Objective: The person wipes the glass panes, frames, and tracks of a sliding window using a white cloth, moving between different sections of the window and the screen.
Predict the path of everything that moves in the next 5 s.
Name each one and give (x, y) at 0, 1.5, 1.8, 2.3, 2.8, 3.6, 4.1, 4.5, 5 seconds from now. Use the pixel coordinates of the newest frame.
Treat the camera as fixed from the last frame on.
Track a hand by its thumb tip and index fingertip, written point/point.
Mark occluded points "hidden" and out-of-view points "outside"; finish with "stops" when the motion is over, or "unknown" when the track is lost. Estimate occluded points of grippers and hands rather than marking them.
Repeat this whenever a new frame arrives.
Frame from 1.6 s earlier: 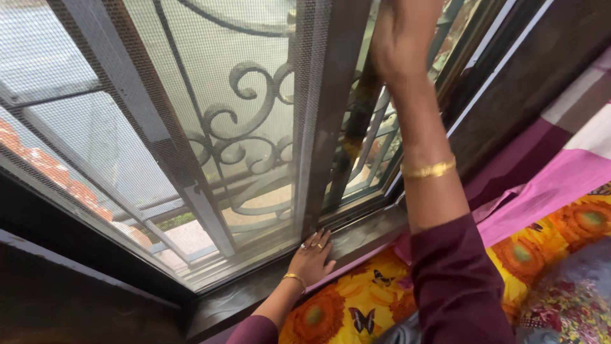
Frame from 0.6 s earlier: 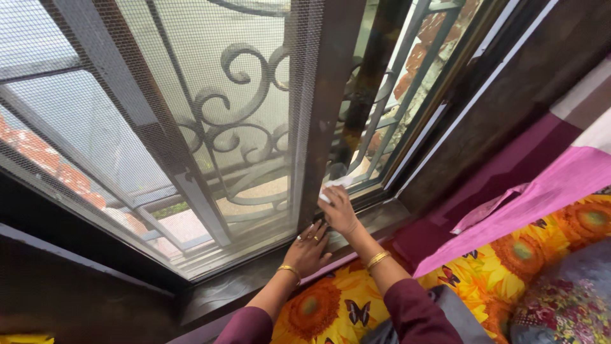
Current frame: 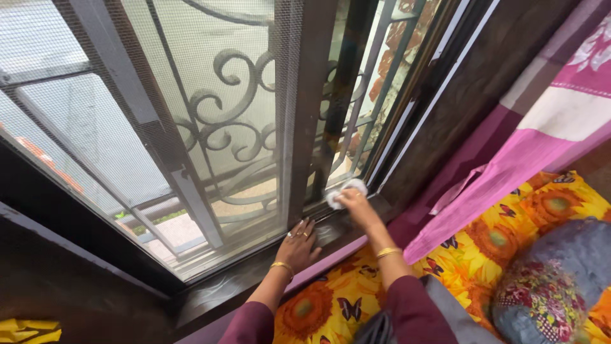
white cloth: (346, 190) outside outside outside outside (333, 112) (321, 154) (367, 139) (354, 163)
right hand: (344, 203)/(335, 198) (379, 26)/outside outside outside outside (340, 119)/(334, 105) (321, 167)/(316, 155) (353, 156)/(364, 141) (351, 171)/(357, 164)

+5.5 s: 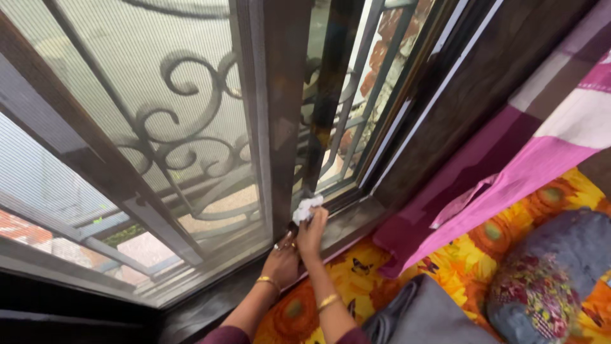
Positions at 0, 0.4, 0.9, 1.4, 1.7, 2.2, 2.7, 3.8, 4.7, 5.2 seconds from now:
white cloth: (307, 208) (350, 184) (308, 214) (353, 183) (307, 213) (350, 185) (314, 210) (408, 77) (349, 176) (408, 22)
left hand: (306, 259)/(302, 240) (310, 259)/(305, 237) (307, 260)/(303, 240) (311, 259)/(305, 238) (309, 261)/(303, 238) (306, 262)/(301, 240) (308, 263)/(303, 240) (326, 255)/(334, 232) stops
right hand: (308, 217)/(314, 209) (347, 187)/(354, 184) (308, 223)/(311, 215) (349, 189)/(357, 185) (308, 222)/(311, 214) (347, 193)/(353, 188) (313, 214)/(318, 210) (390, 104)/(395, 78) (353, 182)/(356, 173) (403, 47)/(409, 10)

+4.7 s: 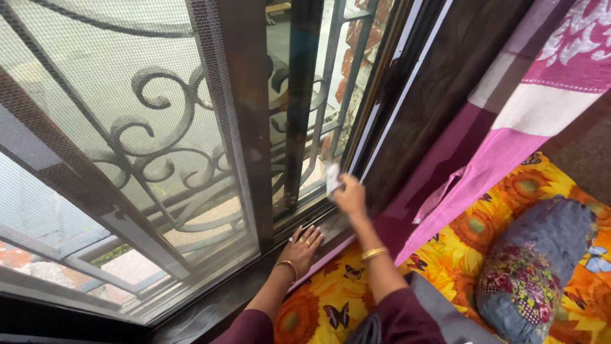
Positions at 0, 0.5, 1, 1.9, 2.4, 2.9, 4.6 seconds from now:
white cloth: (333, 180) (372, 30) (356, 127) (373, 100) (388, 22) outside hidden
left hand: (315, 256)/(321, 235) (317, 259)/(322, 237) (316, 256)/(322, 235) (316, 261)/(321, 239) (347, 172)/(363, 145) (318, 126)/(342, 86) (306, 135)/(337, 102)
right hand: (337, 185)/(339, 177) (370, 53)/(371, 18) (349, 136)/(355, 122) (370, 113)/(378, 97) unknown

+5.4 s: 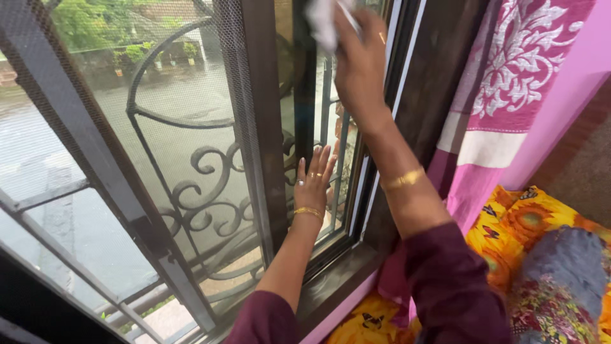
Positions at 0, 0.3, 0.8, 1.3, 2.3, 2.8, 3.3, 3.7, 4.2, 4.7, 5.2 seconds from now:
white cloth: (327, 21) hidden hidden hidden (390, 53) (362, 57) (331, 62) (303, 66) (304, 139) (303, 210) (304, 243)
left hand: (331, 190)/(334, 154) (325, 186)/(334, 156) (312, 184)/(333, 156) (318, 184)/(334, 155) (308, 192)/(330, 168) (306, 190)/(329, 166) (319, 190)/(331, 166) (321, 195)/(332, 173) (327, 238)/(335, 217) (325, 285)/(325, 261) (321, 277)/(320, 253)

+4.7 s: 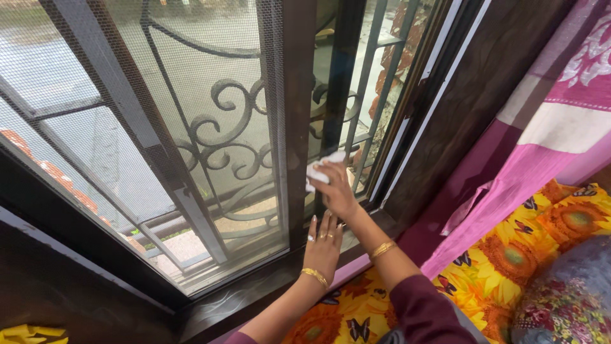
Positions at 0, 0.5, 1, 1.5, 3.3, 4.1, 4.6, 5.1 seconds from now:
white cloth: (323, 168) (319, 202) (387, 94) outside outside (348, 208) (448, 25) outside
left hand: (334, 247)/(338, 224) (331, 239)/(334, 216) (326, 230)/(335, 204) (332, 224)/(342, 197) (326, 207)/(338, 176) (327, 199)/(339, 173) (323, 204)/(339, 177) (324, 204)/(340, 177)
right hand: (323, 186)/(310, 179) (320, 222)/(318, 208) (385, 110)/(382, 100) outside outside (352, 214)/(347, 204) (466, 35)/(467, 21) outside

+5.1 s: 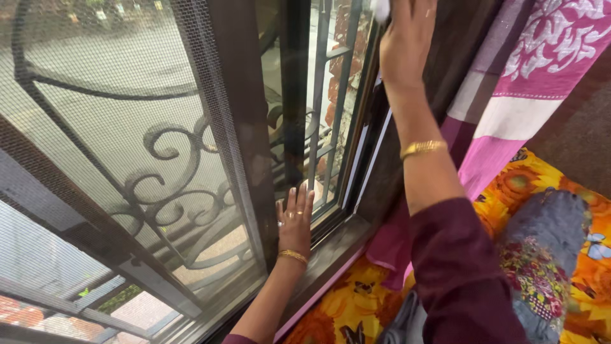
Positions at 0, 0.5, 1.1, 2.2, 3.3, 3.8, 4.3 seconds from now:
white cloth: (381, 10) (368, 116) (345, 188) hidden (346, 208) (404, 40) outside
right hand: (402, 10)/outside (368, 132)/(365, 115) (350, 200)/(345, 190) unknown

